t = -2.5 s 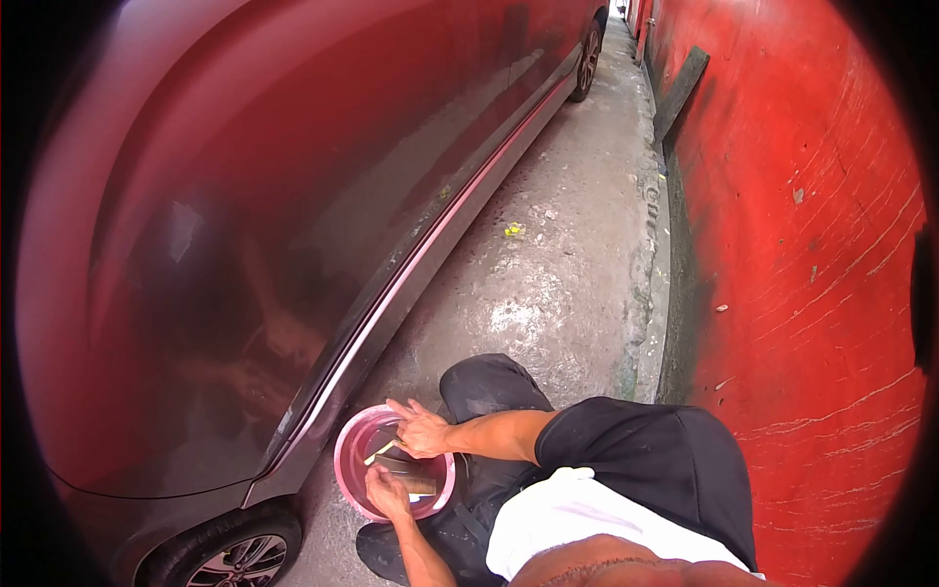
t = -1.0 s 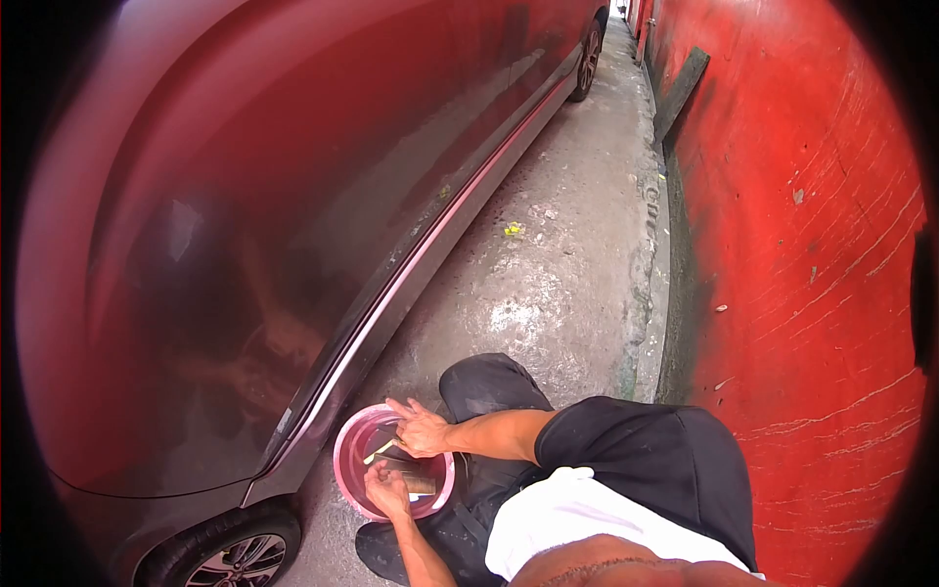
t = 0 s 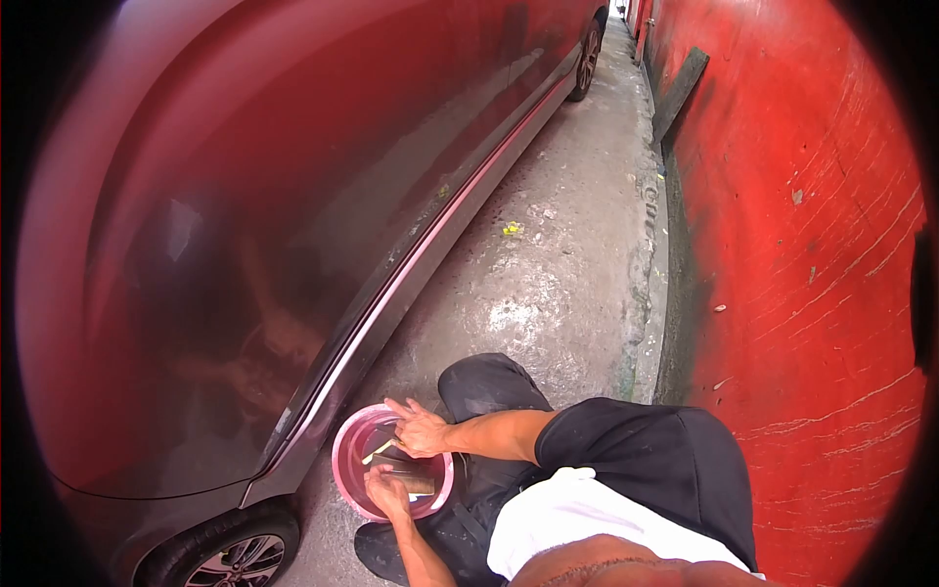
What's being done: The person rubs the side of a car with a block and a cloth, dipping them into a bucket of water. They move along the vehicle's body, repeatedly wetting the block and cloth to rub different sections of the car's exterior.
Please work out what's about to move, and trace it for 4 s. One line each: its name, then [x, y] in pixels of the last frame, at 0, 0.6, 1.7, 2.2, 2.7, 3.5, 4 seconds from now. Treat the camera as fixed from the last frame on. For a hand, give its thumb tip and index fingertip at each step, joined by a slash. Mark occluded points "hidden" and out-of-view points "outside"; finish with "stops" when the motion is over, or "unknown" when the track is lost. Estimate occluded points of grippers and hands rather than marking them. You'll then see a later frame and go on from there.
left hand: [387, 474]/[388, 466] [386, 471]/[384, 466] [382, 466]/[380, 464] [388, 468]/[385, 464] [364, 470]/[364, 465] [358, 465]/[356, 468] [328, 489]/[328, 481]

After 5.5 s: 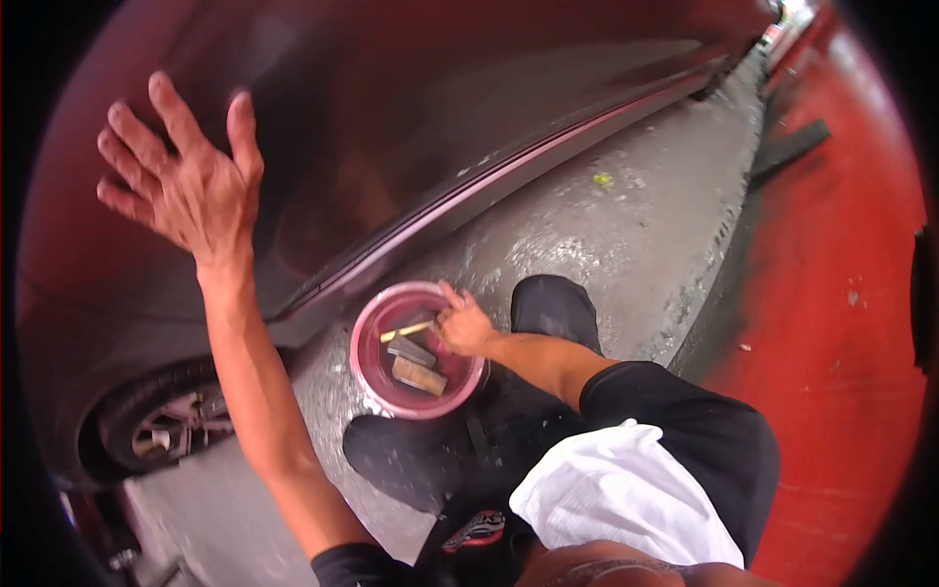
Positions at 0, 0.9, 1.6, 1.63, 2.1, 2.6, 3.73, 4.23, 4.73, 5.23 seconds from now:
pink plastic bucket: [418, 349] [418, 349] [428, 344] [432, 341] [518, 291] [530, 276] stops
dark green sanding cloth: [439, 326] [439, 318] [455, 320] [461, 318] [542, 260] hidden outside outside outside outside
left hand: [235, 92]/[166, 66] [222, 114]/[193, 89] [213, 110]/[160, 89] [218, 80]/[169, 54] outside unknown
right hand: [434, 326]/[445, 315] [433, 315]/[445, 305] [454, 311]/[465, 317] [458, 309]/[469, 314] [536, 252]/[531, 256] unknown

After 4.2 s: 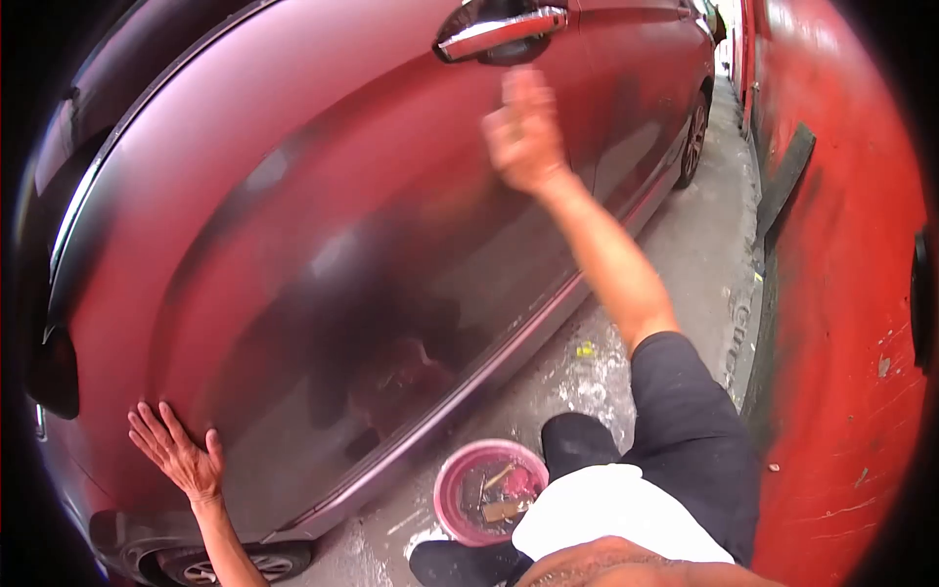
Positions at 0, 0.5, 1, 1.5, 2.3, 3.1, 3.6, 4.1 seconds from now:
dark green sanding cloth: [516, 120] [588, 100] [570, 126] [566, 160] [544, 222] [570, 246] [573, 271] [459, 357]
right hand: [486, 111]/[510, 68] [555, 82]/[568, 73] [541, 104]/[565, 94] [549, 130]/[541, 135] [516, 219]/[541, 182] [568, 226]/[585, 228] [582, 247]/[576, 250] [455, 344]/[479, 312]

